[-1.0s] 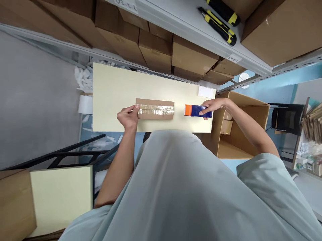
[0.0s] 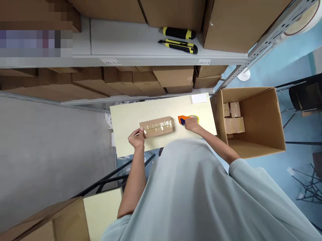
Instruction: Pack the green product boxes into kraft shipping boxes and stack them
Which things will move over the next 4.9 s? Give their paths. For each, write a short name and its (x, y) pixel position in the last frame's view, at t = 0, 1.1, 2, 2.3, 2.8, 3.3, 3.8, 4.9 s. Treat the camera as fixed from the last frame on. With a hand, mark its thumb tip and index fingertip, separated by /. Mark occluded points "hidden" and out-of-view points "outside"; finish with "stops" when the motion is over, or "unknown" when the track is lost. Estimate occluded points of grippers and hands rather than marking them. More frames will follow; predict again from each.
small kraft shipping box: (157, 127) (155, 128) (156, 127) (157, 127) (155, 119) (148, 121) (145, 119) (145, 119)
orange and blue tape dispenser: hidden (120, 34) (126, 38) (128, 39) (128, 39) (128, 39) (116, 32) (156, 122)
left hand: (142, 128)/(140, 128) (147, 87)/(136, 72) (147, 126)/(147, 130) (144, 127)/(138, 126) (144, 131)/(141, 127) (137, 133)/(133, 128) (117, 72)/(98, 52) (151, 139)/(150, 133)

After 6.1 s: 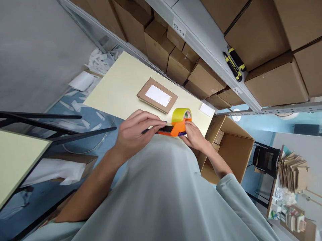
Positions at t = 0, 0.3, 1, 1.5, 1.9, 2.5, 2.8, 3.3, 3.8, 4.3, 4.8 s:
small kraft shipping box: (157, 96) (157, 96) (157, 96) (157, 96) (157, 94) (157, 91) (157, 93) (157, 93) (162, 97) (160, 99) (160, 102)
orange and blue tape dispenser: (177, 123) (181, 131) (177, 120) (179, 117) (177, 117) (176, 120) (165, 122) (181, 133) (180, 116) (172, 121) (160, 125)
left hand: (163, 124)/(163, 125) (153, 123)/(154, 125) (154, 111)/(155, 111) (156, 107)/(157, 107) unknown
right hand: (176, 137)/(176, 131) (179, 138)/(182, 136) (175, 125)/(179, 122) (175, 123)/(179, 120) (174, 122)/(178, 122) (172, 124)/(174, 124) (163, 126)/(162, 124) (180, 137)/(181, 135) (182, 121)/(180, 118) (175, 127)/(172, 123) (164, 129)/(161, 126)

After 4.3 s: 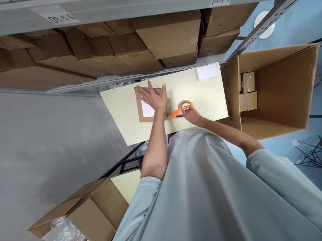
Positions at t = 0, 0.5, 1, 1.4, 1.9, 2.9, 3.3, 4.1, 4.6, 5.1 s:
small kraft shipping box: (150, 106) (151, 109) (153, 110) (148, 114) (147, 112) (156, 116) (156, 118) (156, 118) (147, 131) (150, 131)
orange and blue tape dispenser: (182, 110) (176, 121) (196, 98) (181, 112) (181, 117) (183, 102) (181, 106) (187, 100) (164, 79) outside
left hand: (163, 87)/(147, 82) (169, 104)/(165, 97) (174, 110)/(166, 97) (164, 129)/(160, 115) (160, 107)/(142, 103) (172, 120)/(162, 110) (172, 120)/(161, 111) (171, 119)/(160, 110) (161, 104)/(149, 90) (100, 15)/outside
right hand: (187, 114)/(183, 111) (180, 123)/(176, 121) (201, 103)/(199, 101) (186, 115)/(182, 113) (185, 120)/(182, 118) (187, 110)/(184, 104) (183, 113)/(181, 108) (185, 107)/(187, 102) (159, 89)/(167, 75) outside

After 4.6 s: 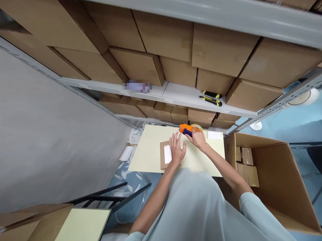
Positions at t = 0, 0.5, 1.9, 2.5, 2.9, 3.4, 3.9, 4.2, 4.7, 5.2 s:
small kraft shipping box: (168, 155) (170, 156) (172, 151) (172, 150) (171, 150) (171, 151) (175, 153) (184, 149) (190, 150) (190, 151)
orange and blue tape dispenser: (190, 131) (181, 90) hidden hidden hidden hidden (184, 93) stops
left hand: (183, 142)/(181, 133) (184, 108)/(184, 95) (171, 160)/(164, 156) (173, 160)/(164, 155) (174, 161)/(162, 155) (172, 163)/(164, 156) (182, 142)/(177, 137) (178, 144)/(172, 143) (187, 151)/(179, 149) (178, 154)/(180, 150)
right hand: (187, 134)/(193, 129) (183, 96)/(185, 93) (185, 155)/(184, 156) (187, 153)/(185, 155) (182, 152)/(180, 153) (177, 148)/(175, 147) unknown

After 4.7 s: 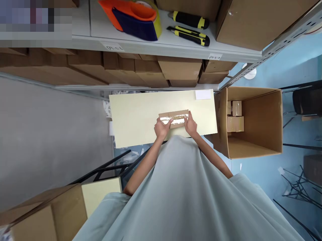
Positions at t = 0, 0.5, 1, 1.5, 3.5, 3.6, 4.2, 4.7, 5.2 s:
small kraft shipping box: (174, 119) (176, 120) (180, 122) (180, 115) stops
white shipping label: (203, 94) (203, 94) (203, 94) (203, 94) (203, 91) (198, 92) (188, 94) (180, 94) (183, 115)
left hand: (172, 120)/(163, 119) (162, 125)/(163, 119) (169, 131)/(169, 125) (171, 123)/(169, 116) (200, 89)/(199, 91) (192, 90)/(193, 92) (183, 93)/(182, 95) (177, 92)/(176, 95) (180, 110)/(179, 114)
right hand: (184, 116)/(188, 111) (189, 119)/(188, 118) (190, 131)/(191, 127) (194, 122)/(193, 120) (202, 94)/(200, 94) (199, 94)/(197, 92) (197, 96)/(194, 90) (196, 96)/(195, 90) (187, 117)/(191, 119)

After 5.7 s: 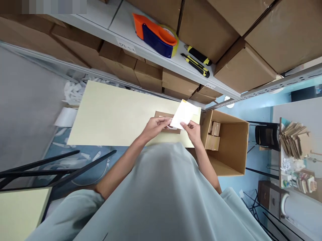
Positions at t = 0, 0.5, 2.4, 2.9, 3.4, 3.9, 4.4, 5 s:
white shipping label: (184, 114) (178, 115) (146, 117) (154, 120) (165, 120) (173, 121) (174, 122) (168, 129)
left hand: (173, 119)/(173, 123) (163, 126)/(163, 128) unknown
right hand: (180, 122)/(180, 124) (174, 123)/(174, 123) (154, 122)/(155, 125) (162, 125)/(163, 127) (169, 130)/(168, 133) (180, 125)/(179, 128) (182, 124)/(182, 127) (175, 125)/(175, 127)

